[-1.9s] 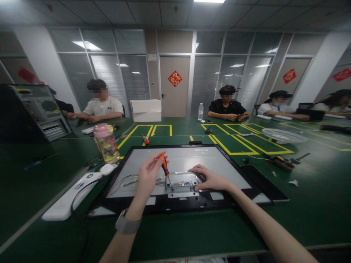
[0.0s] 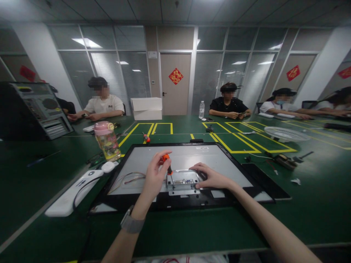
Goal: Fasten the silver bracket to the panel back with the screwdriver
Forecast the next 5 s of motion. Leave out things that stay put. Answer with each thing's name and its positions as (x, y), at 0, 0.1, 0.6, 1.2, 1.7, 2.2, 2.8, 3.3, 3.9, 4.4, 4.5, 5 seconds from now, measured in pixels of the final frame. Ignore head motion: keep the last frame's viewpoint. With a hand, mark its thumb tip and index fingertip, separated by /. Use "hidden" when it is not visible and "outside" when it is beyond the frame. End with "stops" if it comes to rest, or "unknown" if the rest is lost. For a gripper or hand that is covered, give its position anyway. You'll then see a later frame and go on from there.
left hand: (169, 159)/(171, 152) (166, 157)/(170, 150) (163, 156)/(168, 153) stops

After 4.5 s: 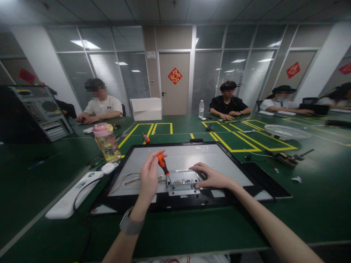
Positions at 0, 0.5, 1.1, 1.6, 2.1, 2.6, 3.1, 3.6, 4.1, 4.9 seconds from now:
left hand: (158, 156)/(165, 152) (160, 157)/(165, 153) (158, 156)/(163, 152) (161, 157)/(162, 153) (164, 158)/(167, 154) (166, 160)/(168, 156) (168, 161)/(169, 155) (168, 161)/(169, 155) (162, 158)/(167, 153) (163, 159)/(167, 154)

